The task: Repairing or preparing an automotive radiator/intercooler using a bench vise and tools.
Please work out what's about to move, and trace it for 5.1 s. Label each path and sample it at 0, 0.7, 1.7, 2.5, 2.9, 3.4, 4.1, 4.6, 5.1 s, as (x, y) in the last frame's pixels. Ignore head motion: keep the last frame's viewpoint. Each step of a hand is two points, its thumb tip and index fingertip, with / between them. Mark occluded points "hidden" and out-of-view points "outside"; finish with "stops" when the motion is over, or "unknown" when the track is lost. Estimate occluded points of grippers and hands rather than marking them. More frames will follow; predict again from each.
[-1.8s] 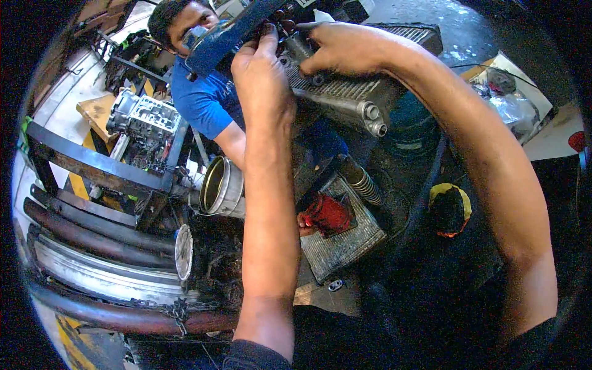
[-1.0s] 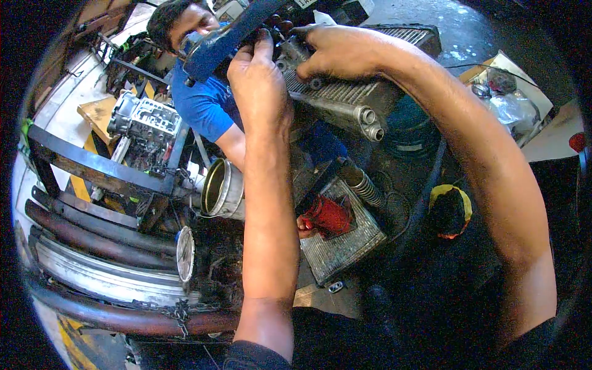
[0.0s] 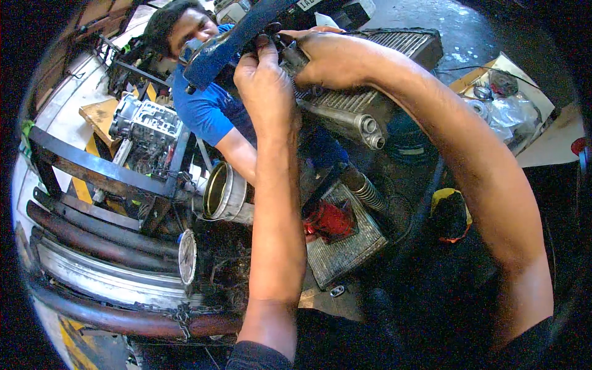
small grey cast-metal cylindrical housing: (295, 61) (296, 61) (298, 58) (301, 53) (357, 2) (322, 62) (292, 81) (294, 98) (296, 99)
thin steel pin: (277, 41) (272, 39) hidden hidden (277, 52) (268, 68) (248, 69) (243, 72) (249, 70)
left hand: (265, 37)/(282, 43) (259, 40)/(278, 36) (267, 34)/(281, 46) (277, 32)/(285, 34) (279, 57)/(286, 62) (272, 65)/(276, 67) (257, 73)/(255, 71) (252, 73)/(252, 74) (261, 72)/(255, 75)
right hand: (301, 79)/(290, 41) (304, 84)/(313, 66) (302, 81)/(314, 69) (303, 70)/(298, 54) (372, 13)/(370, 7) (309, 72)/(317, 68) (288, 97)/(284, 74) (290, 100)/(279, 84) (295, 92)/(282, 84)

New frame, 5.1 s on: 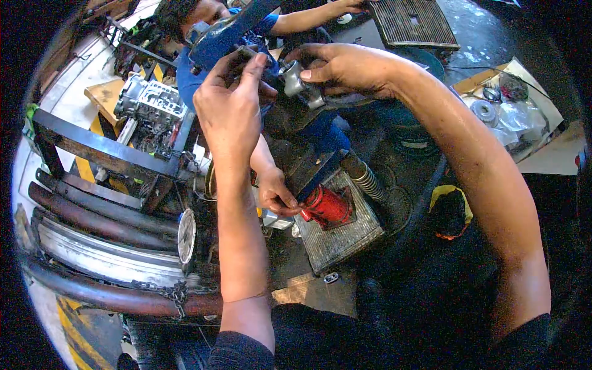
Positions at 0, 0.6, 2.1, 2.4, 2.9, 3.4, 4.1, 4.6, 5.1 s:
small grey cast-metal cylindrical housing: (300, 84) (296, 86) (292, 82) (292, 83) (294, 82) (294, 80) (291, 83) stops
thin steel pin: (253, 54) (260, 50) (246, 54) (246, 57) (257, 51) (256, 56) (255, 59) (265, 60) (259, 61)
left hand: (264, 55)/(258, 59) (271, 52)/(256, 52) (290, 89)/(260, 85) (287, 88)/(261, 85) (290, 90)/(268, 96) (294, 88)/(267, 96) (291, 86)/(271, 97) stops
right hand: (298, 77)/(286, 68) (295, 81)/(282, 72) (253, 54)/(272, 49) (249, 54)/(271, 49) (264, 53)/(286, 46) (262, 54)/(266, 44) (253, 58)/(258, 44) (262, 56)/(269, 47) (258, 57)/(269, 47)

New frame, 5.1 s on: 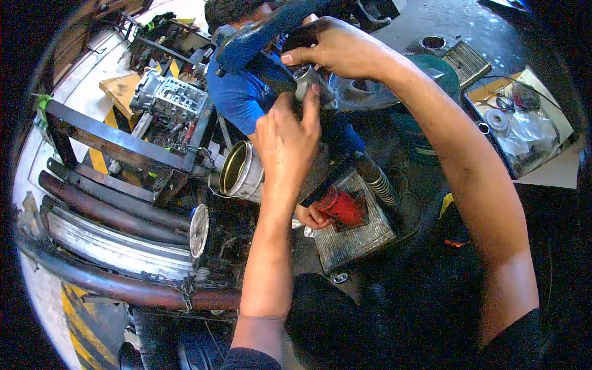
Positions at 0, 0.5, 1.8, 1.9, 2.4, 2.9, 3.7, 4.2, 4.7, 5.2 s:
thin steel pin: (285, 65) (286, 63) (279, 59) (279, 59) (281, 58) (277, 57) (277, 57) (283, 50) stops
left hand: (315, 90)/(298, 101) (316, 88)/(299, 101) (313, 82)/(291, 96) (315, 82)/(291, 95) (311, 82)/(292, 95) (311, 82)/(290, 96) (312, 83)/(292, 97) (314, 81)/(293, 95) (316, 80)/(292, 96) (312, 81)/(287, 96)
right hand: (285, 61)/(294, 52) (284, 61)/(279, 47) (281, 52)/(305, 43) (280, 53)/(305, 43) (281, 53)/(306, 44) (280, 51)/(299, 42) (291, 53)/(284, 49) (324, 54)/(312, 40) (308, 56)/(311, 74) (311, 62)/(317, 75)

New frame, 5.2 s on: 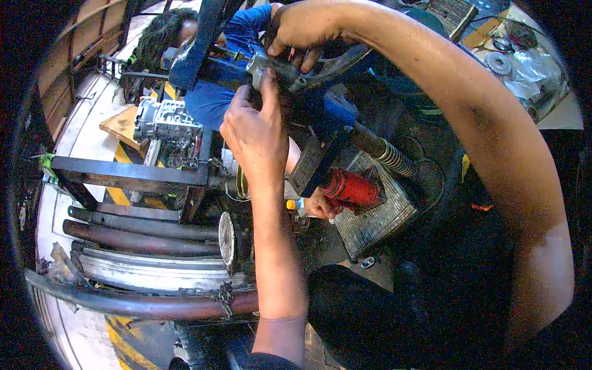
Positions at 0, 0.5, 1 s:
left hand: (271, 71)/(258, 93) (271, 71)/(259, 93) (284, 72)/(255, 85)
right hand: (271, 52)/(284, 62) (264, 37)/(268, 48) (307, 15)/(283, 10)

